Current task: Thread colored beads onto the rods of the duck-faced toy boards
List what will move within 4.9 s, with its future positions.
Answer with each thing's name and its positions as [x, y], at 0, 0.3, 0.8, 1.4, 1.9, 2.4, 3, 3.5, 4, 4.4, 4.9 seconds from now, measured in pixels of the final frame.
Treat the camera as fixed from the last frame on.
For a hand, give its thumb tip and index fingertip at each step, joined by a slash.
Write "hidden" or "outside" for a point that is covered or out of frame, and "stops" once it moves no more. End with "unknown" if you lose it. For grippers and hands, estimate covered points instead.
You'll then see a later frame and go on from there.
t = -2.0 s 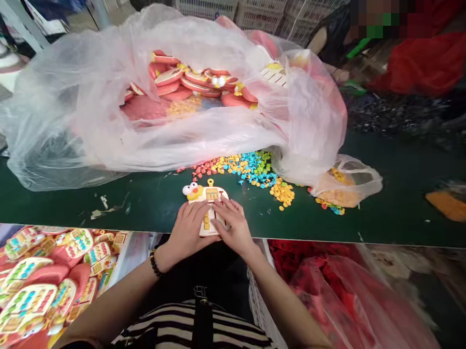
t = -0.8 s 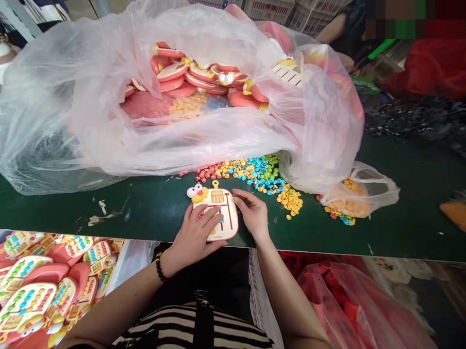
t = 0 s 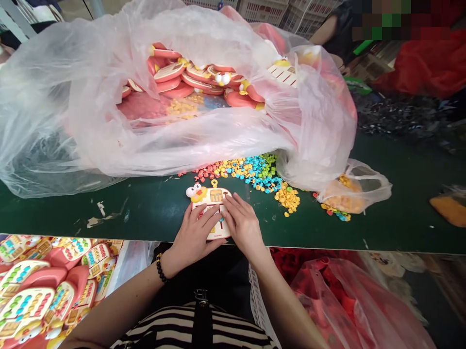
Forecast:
right hand: [224, 212]/[218, 198] [228, 211]/[222, 206] [241, 182]/[236, 179] [226, 201]/[219, 195] [252, 189]/[245, 186] [228, 197]/[221, 190] [238, 203]/[229, 194] [255, 177]/[250, 174] [224, 199]/[219, 191] [234, 198]/[226, 194] [250, 178]/[246, 176]

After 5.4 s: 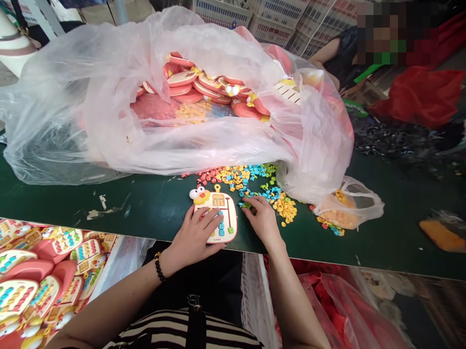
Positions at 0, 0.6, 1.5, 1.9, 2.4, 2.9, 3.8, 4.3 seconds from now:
right hand: [244, 205]/[239, 199] [229, 201]/[221, 200] [247, 206]/[243, 204] [227, 202]/[219, 200] [237, 205]/[232, 201] [229, 200]/[223, 199] [288, 222]/[281, 219] [231, 203]/[230, 203]

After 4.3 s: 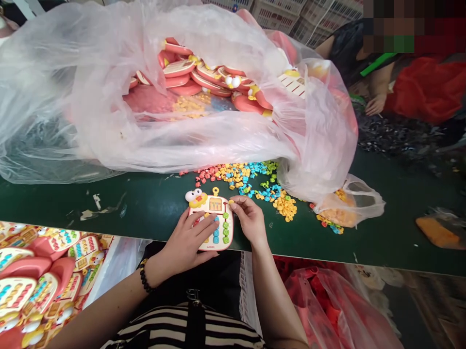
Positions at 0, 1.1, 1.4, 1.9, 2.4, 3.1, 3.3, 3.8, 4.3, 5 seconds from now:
duck-faced toy board: [211, 222] [210, 220] [210, 221] [182, 227] hidden hidden hidden hidden hidden hidden
duck-faced toy board: hidden hidden hidden hidden hidden hidden [197, 131] [167, 234] [204, 221] [204, 221]
large translucent plastic bag of toy boards: [182, 99] [182, 99] [182, 99] [182, 99] [182, 99] [182, 99] [182, 99] [182, 99] [182, 99] [199, 100]
left hand: [215, 247]/[219, 223] [215, 247]/[219, 223] [212, 246]/[218, 223] [180, 250]/[181, 234] [88, 220]/[64, 211] unknown
right hand: [230, 202]/[229, 201] [226, 200]/[220, 200] [222, 200]/[221, 200] [222, 200]/[220, 195] [249, 223]/[242, 216] [255, 226]/[247, 219] [254, 224]/[246, 217] [197, 186]/[189, 182] [224, 189]/[217, 180] [198, 111]/[197, 91]

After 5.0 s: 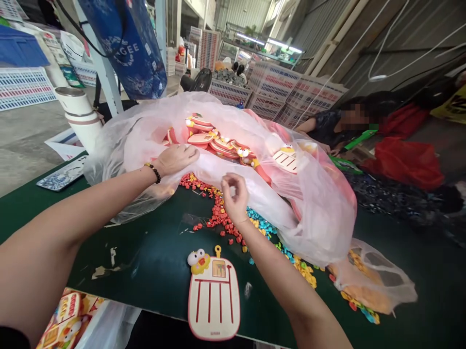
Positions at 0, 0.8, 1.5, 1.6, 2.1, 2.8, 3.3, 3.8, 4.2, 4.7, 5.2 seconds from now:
duck-faced toy board: [213, 296] [213, 296] [213, 296] [213, 296] [213, 296] [213, 296] [213, 296] [211, 287] [209, 276] [214, 284] [216, 284]
large translucent plastic bag of toy boards: [218, 170] [216, 164] [221, 161] [220, 162] [212, 165] [223, 179] stops
pile of colored beads: [232, 221] [227, 209] [234, 209] [235, 211] [218, 212] [236, 225] stops
left hand: [188, 154]/[196, 154] [182, 168]/[179, 166] [166, 164]/[174, 157] [164, 167]/[174, 159] [155, 186]/[170, 175] [206, 228]/[209, 214] [198, 229]/[200, 217] [232, 333]/[237, 315] [225, 317]/[231, 303] [222, 322]/[224, 294] [222, 328]/[225, 285]
right hand: [219, 182]/[219, 167] [215, 177]/[218, 172] [174, 169]/[173, 168] [175, 169]/[173, 168] [205, 183]/[201, 179] [246, 202]/[240, 201] [252, 223]/[246, 217] [241, 254]/[236, 252] [236, 261]/[231, 258] [228, 280]/[225, 262] [244, 251]/[237, 248]

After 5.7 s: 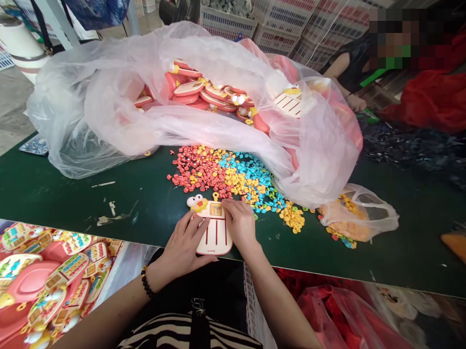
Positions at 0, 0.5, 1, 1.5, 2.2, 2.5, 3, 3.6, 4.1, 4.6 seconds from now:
left hand: [216, 256]/[210, 221] [216, 257]/[211, 227] [215, 254]/[209, 229] [214, 251]/[213, 221] [210, 263]/[203, 226] [211, 265]/[203, 229] [198, 251]/[204, 240] [199, 247]/[197, 229] [206, 253]/[205, 235] [210, 253]/[205, 222]
right hand: [228, 206]/[221, 204] [222, 231]/[217, 220] [232, 198]/[227, 196] [220, 230]/[218, 214] [225, 203]/[222, 198] [222, 220]/[219, 207] [216, 226]/[213, 222] [198, 220]/[193, 214] [199, 218]/[197, 217] [224, 217]/[217, 210]

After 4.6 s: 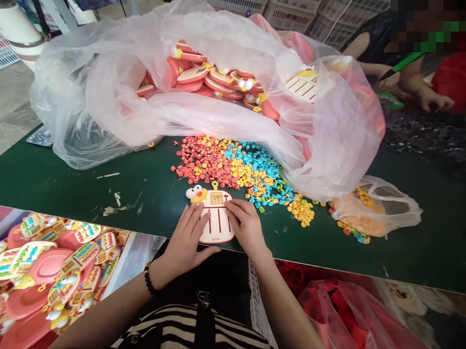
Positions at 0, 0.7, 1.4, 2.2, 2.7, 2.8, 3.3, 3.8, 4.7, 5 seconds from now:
left hand: [215, 245]/[210, 213] [209, 242]/[207, 227] [224, 242]/[224, 214] [223, 238]/[219, 206] [222, 245]/[219, 215] [222, 243]/[220, 214] [222, 244]/[218, 211] [222, 244]/[217, 210] [221, 245]/[218, 214] [221, 244]/[218, 217]
right hand: [230, 208]/[223, 202] [206, 210]/[198, 197] [249, 189]/[244, 189] [231, 200]/[221, 192] [240, 184]/[237, 182] [244, 184]/[243, 179] [228, 203]/[219, 197] [228, 197]/[221, 194] [229, 195]/[223, 197] [226, 196]/[221, 198]

